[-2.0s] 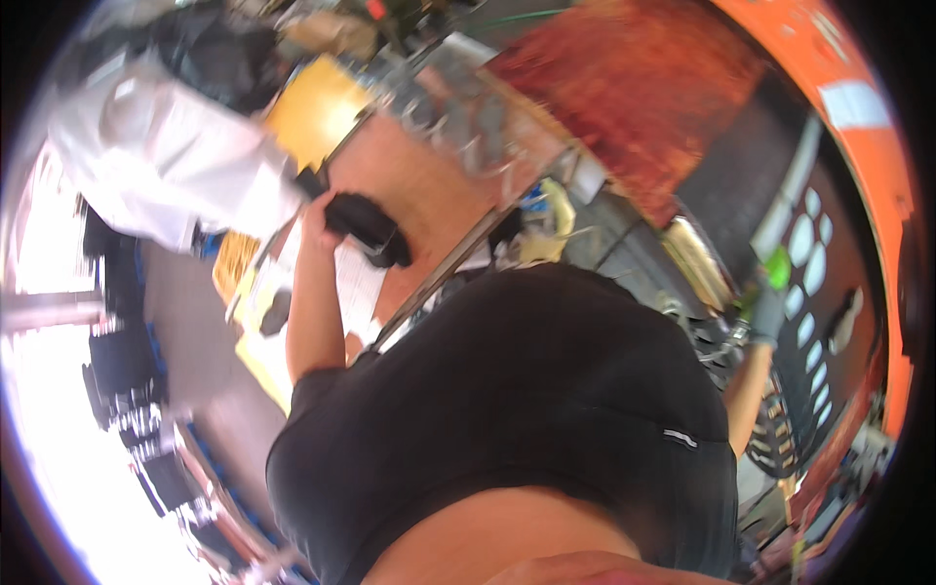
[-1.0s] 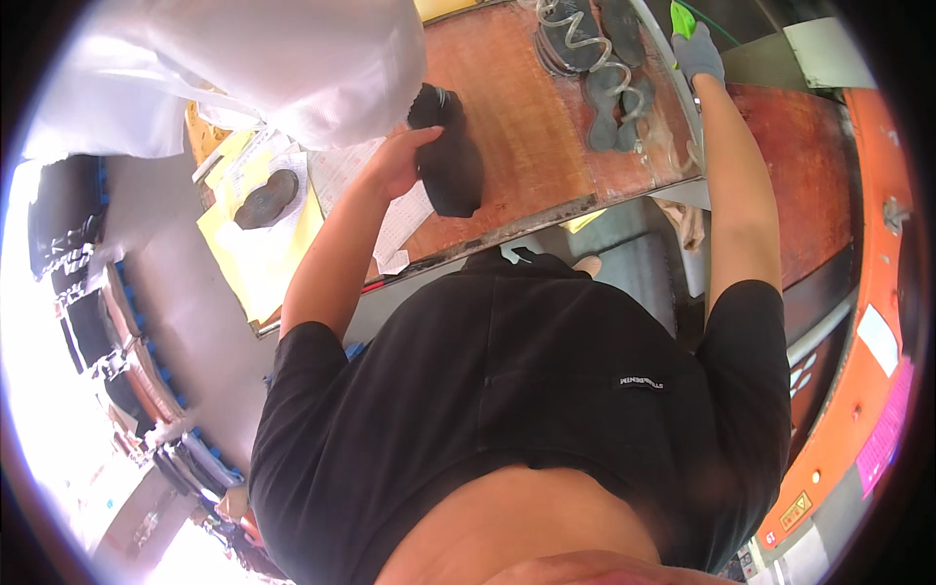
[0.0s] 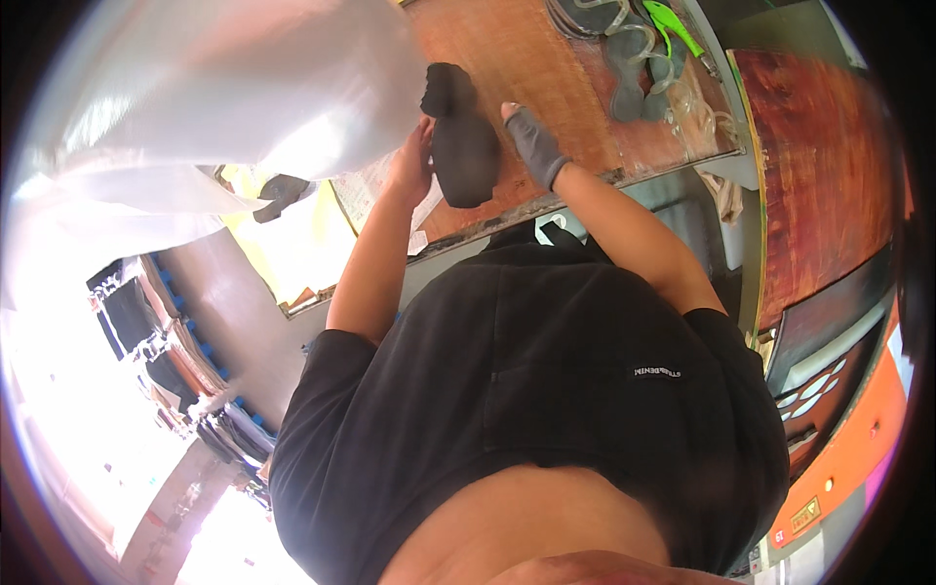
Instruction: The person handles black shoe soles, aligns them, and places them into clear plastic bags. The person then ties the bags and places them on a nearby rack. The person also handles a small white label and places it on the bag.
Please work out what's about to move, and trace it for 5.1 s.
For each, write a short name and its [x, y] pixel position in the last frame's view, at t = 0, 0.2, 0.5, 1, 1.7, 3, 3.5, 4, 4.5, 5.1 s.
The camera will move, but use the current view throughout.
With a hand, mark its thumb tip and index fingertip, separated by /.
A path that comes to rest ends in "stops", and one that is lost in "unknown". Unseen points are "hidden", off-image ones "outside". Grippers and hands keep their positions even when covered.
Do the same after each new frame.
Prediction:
stack of black shoe soles: [461, 139] [462, 139] [479, 150] [483, 148] [452, 155] [464, 133] [463, 133] [474, 137] [472, 141] [459, 157]
left hand: [413, 118]/[444, 119] [436, 117]/[481, 112] [427, 98]/[440, 102] [443, 57]/[459, 61] [434, 134]/[461, 132] [463, 163]/[511, 159] [456, 150]/[504, 140] [462, 154]/[505, 154] [444, 116]/[474, 114] [384, 111]/[398, 104]
right hand: [500, 109]/[499, 108] [483, 103]/[459, 121] [510, 66]/[501, 80] [484, 60]/[486, 54] [544, 105]/[507, 116] [468, 18]/[467, 23] [459, 51]/[459, 55] [465, 55]/[465, 59] [510, 105]/[503, 111] [527, 56]/[519, 67]

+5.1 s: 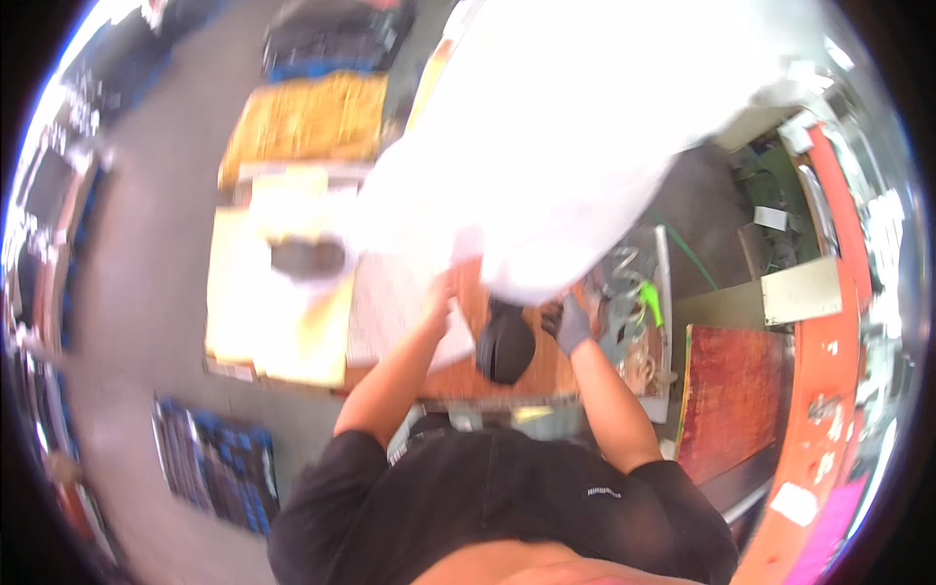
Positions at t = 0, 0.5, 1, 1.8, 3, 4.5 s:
clear plastic bag: hidden hidden hidden [754, 1] [570, 462] [489, 354]
bundle of translucent plastic bags: [570, 139] [668, 119] [704, 111] [751, 121] [534, 224] [534, 224]
left hand: [446, 269]/[447, 269] [692, 271]/[720, 201] outside [801, 115]/[782, 99] [560, 449]/[564, 457] [512, 386]/[509, 382]
right hand: [562, 291]/[550, 295] [701, 257]/[753, 216] [808, 317]/[844, 310] [773, 167]/[787, 151] [580, 491]/[580, 492] [500, 403]/[491, 403]

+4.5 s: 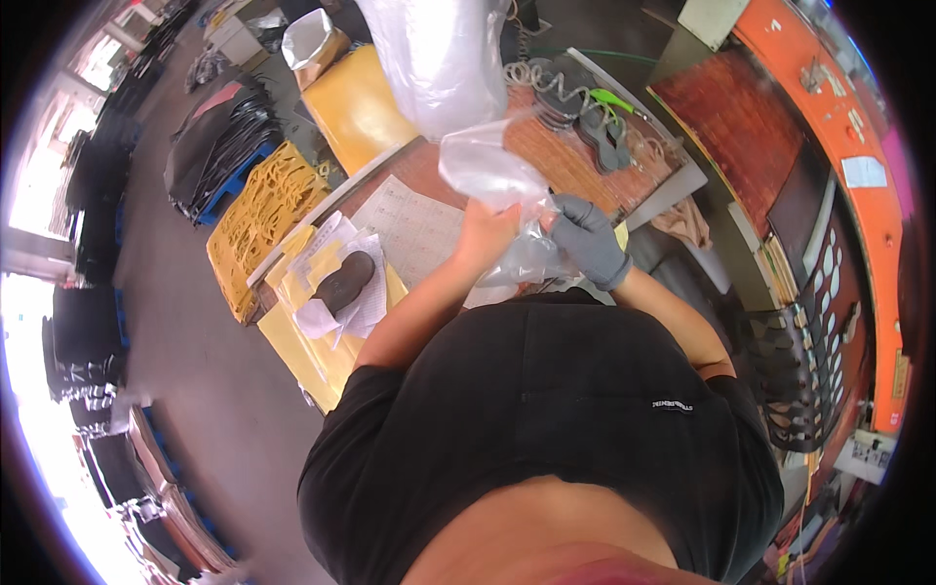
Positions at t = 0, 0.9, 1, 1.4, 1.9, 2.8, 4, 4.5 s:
clear plastic bag: [505, 197] [525, 212] [499, 190] [500, 217] [479, 220] [507, 208] [507, 229] [531, 235]
left hand: [539, 203]/[537, 206] [485, 199]/[489, 202] [501, 204]/[501, 203] [520, 233]/[519, 231] [499, 231]/[499, 234] [503, 213]/[504, 229] [438, 224]/[444, 203] [443, 226]/[453, 220]
right hand: [543, 222]/[539, 231] [556, 183]/[554, 195] [545, 193]/[547, 200] [531, 230]/[534, 225] [525, 236]/[527, 213] [558, 192]/[554, 196] [599, 249]/[602, 230] [623, 232]/[603, 232]

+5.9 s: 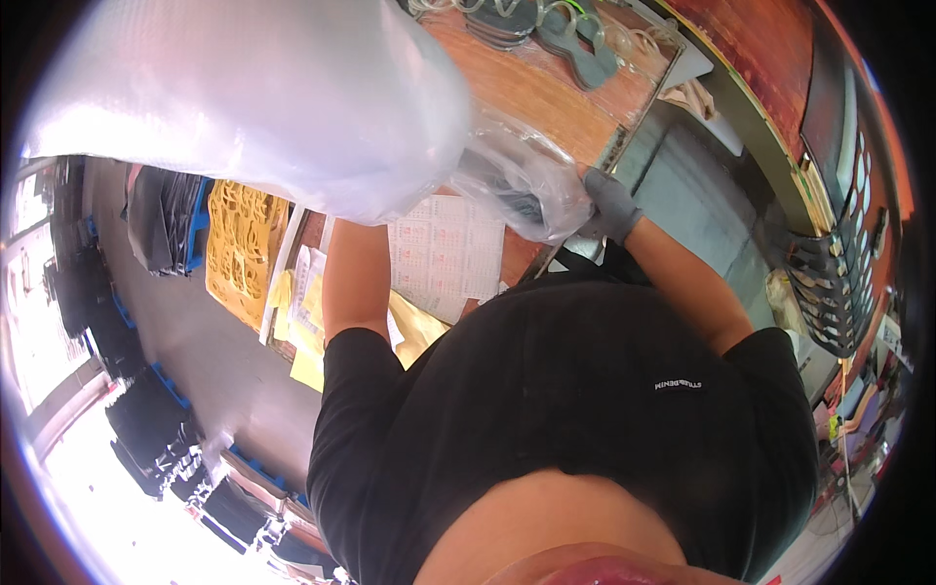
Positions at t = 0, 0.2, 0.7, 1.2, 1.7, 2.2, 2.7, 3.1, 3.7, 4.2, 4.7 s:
clear plastic bag: [519, 175] [505, 188] [514, 255] [525, 230] [517, 186] [496, 183] [502, 178] [533, 190] [559, 177] [546, 158] [544, 148]
left hand: [417, 134]/[402, 123] [419, 155]/[404, 138] [422, 211]/[434, 204] [421, 222]/[417, 203] [394, 99]/[408, 90] [424, 115]/[420, 111] [430, 122]/[413, 101] [504, 157]/[488, 138] [471, 136]/[471, 119] [435, 120]/[441, 114] [451, 155]/[473, 146]
right hand: [582, 165]/[559, 170] [572, 193]/[567, 194] [603, 223]/[583, 218] [630, 221]/[605, 212] [583, 193]/[570, 198] [547, 188]/[544, 196] [577, 195]/[585, 185] [620, 206]/[617, 207] [493, 209]/[480, 159] [489, 191]/[473, 148] [493, 187]/[474, 147]

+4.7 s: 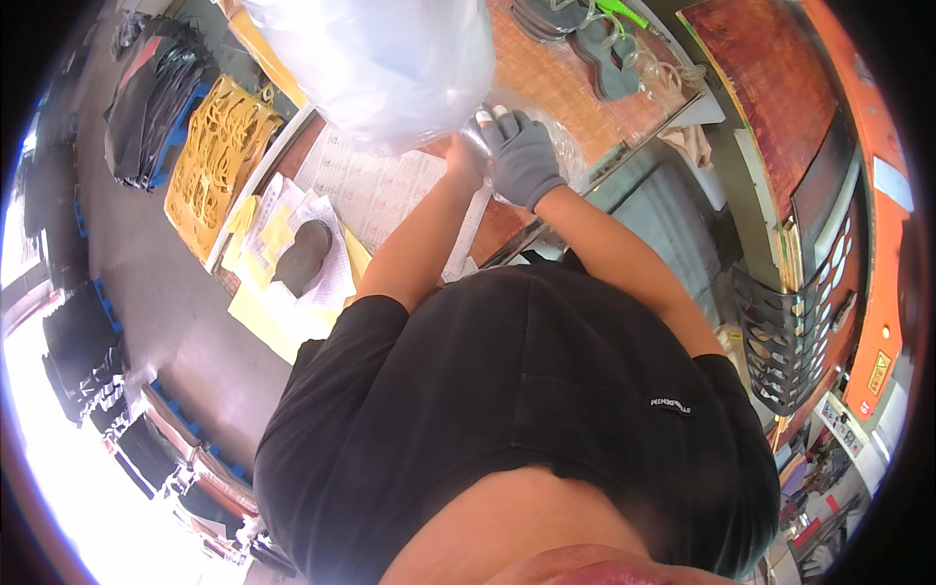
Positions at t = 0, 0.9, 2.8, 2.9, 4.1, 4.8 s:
stack of black shoe soles: [494, 139] [531, 125] [470, 147] [473, 150] [517, 172] [517, 172]
clear plastic bag: [548, 139] [539, 127] [496, 141] [498, 143] [522, 152] [549, 177]
left hand: [454, 121]/[477, 121] [480, 121]/[492, 126] [468, 124]/[464, 118] [476, 128]/[471, 121] [480, 254]/[461, 232] [477, 221]/[496, 204]
right hand: [492, 159]/[486, 115] [566, 119]/[575, 91] [498, 165]/[494, 150] [504, 162]/[501, 153] [596, 48]/[593, 46] [586, 86]/[576, 76]

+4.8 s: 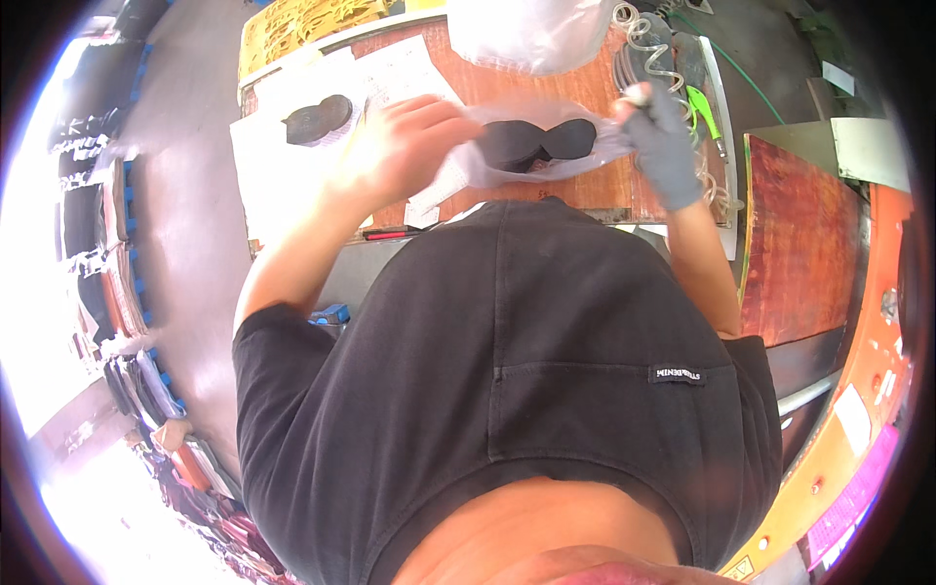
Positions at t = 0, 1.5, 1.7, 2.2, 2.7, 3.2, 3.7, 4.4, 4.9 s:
clear plastic bag: [534, 149] [531, 152] [548, 146] [542, 135] [529, 147] [524, 166] [504, 133] [512, 145] [521, 142]
left hand: [453, 138]/[475, 132] [542, 134]/[553, 135] [553, 146]/[555, 140] [543, 141]/[555, 122] [512, 137]/[532, 128] [513, 145]/[532, 133] [455, 110]/[456, 108] [493, 126]/[494, 127] [499, 158]/[497, 152]
right hand: [614, 109]/[612, 100] [566, 174]/[565, 149] [582, 117]/[579, 96] [553, 113]/[545, 94] [545, 117]/[548, 94] [533, 99]/[539, 97] [649, 141]/[653, 136] [537, 128]/[555, 118] [548, 95]/[544, 96]

